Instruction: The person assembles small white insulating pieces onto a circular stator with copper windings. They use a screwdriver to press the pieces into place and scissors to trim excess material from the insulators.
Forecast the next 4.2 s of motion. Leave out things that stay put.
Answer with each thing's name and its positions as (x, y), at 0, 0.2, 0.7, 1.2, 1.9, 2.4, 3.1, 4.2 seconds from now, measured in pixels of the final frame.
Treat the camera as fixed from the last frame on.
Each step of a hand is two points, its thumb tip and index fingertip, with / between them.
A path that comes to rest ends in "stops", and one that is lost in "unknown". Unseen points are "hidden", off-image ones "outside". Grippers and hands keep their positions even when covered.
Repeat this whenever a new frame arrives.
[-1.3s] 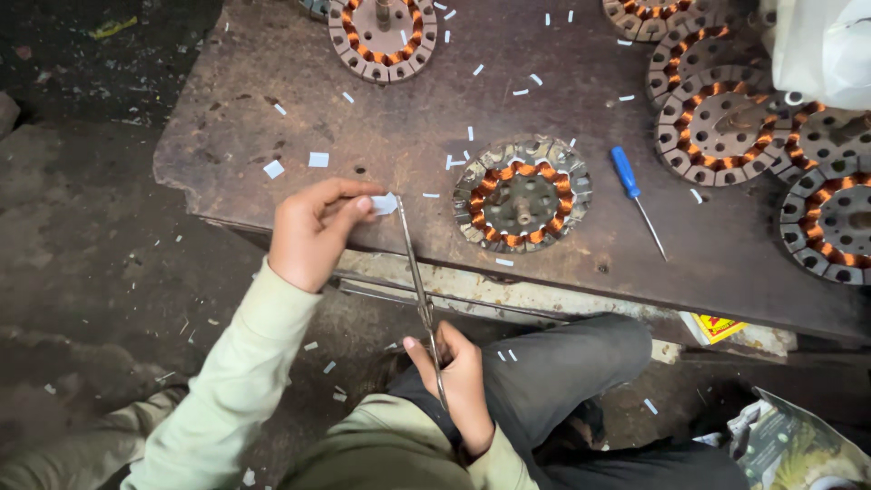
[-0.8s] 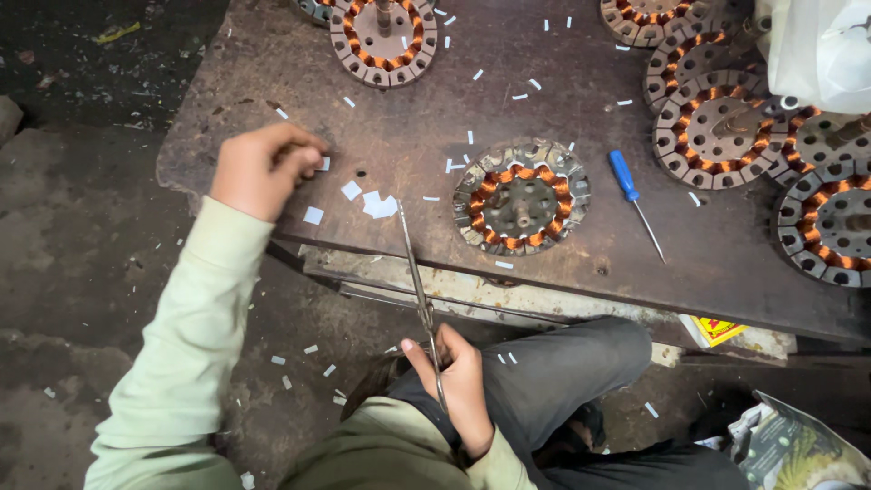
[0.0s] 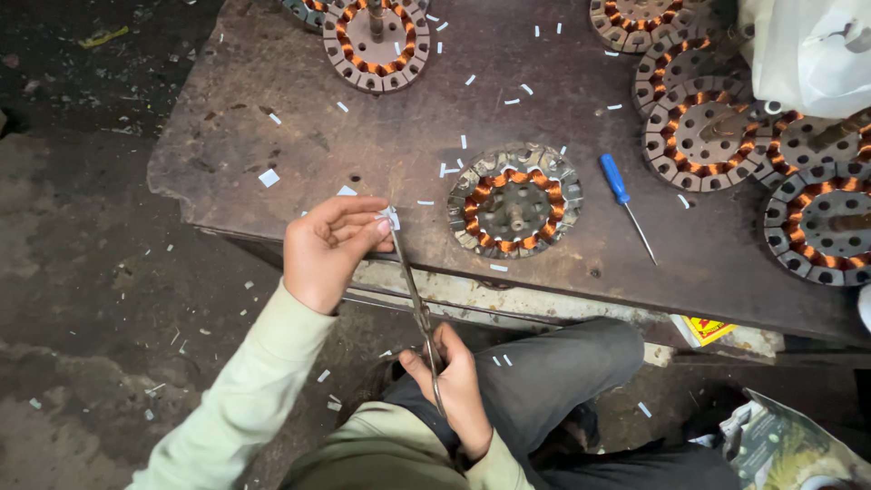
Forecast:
large metal scissors: (422, 317) (422, 320) (422, 322) (511, 416) (499, 404) stops
worn circular stator with copper windings and white insulators: (514, 204) (514, 204) (514, 204) (514, 204) (514, 204) (517, 229) (527, 229) (543, 227)
small white insulating piece: (389, 219) (392, 227) (390, 219) (399, 260) (473, 308) (495, 233) (519, 189) (501, 140)
left hand: (378, 224)/(380, 205) (382, 232)/(383, 218) (382, 225)/(385, 211) (386, 267)/(393, 248) (432, 262)/(424, 236) (491, 222)/(484, 183) (499, 212)/(519, 186) (498, 175)/(517, 149)
right hand: (402, 353)/(430, 358) (401, 354)/(433, 367) (414, 359)/(436, 370) (531, 467)/(536, 442) (487, 320)/(489, 304) (518, 262)/(520, 250) (540, 230)/(532, 201) (534, 175)/(519, 157)

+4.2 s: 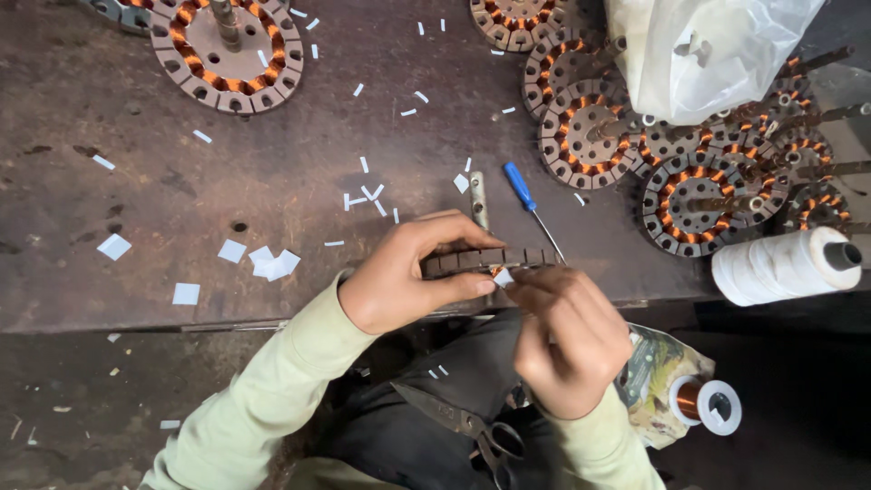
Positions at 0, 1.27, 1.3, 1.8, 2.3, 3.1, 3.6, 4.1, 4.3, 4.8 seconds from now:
small white insulating piece: (504, 278) (531, 262) (535, 258) (531, 261) (530, 258) (539, 263) (530, 244) (527, 243) (511, 236) (518, 241)
left hand: (488, 290)/(499, 255) (499, 270)/(499, 229) (499, 269)/(495, 225) (496, 266)/(502, 240) (483, 256)/(503, 240) (490, 268)/(515, 252) (489, 257)/(516, 240) (484, 260)/(502, 248) (488, 264)/(470, 239) (494, 254)/(477, 202)
right hand: (533, 298)/(521, 289) (554, 280)/(552, 271) (556, 276)/(557, 270) (550, 283)/(549, 273) (549, 280)/(549, 269) (554, 283)/(559, 279) (542, 289)/(542, 252) (526, 292)/(521, 257) (528, 280)/(522, 241) (524, 255)/(550, 228)

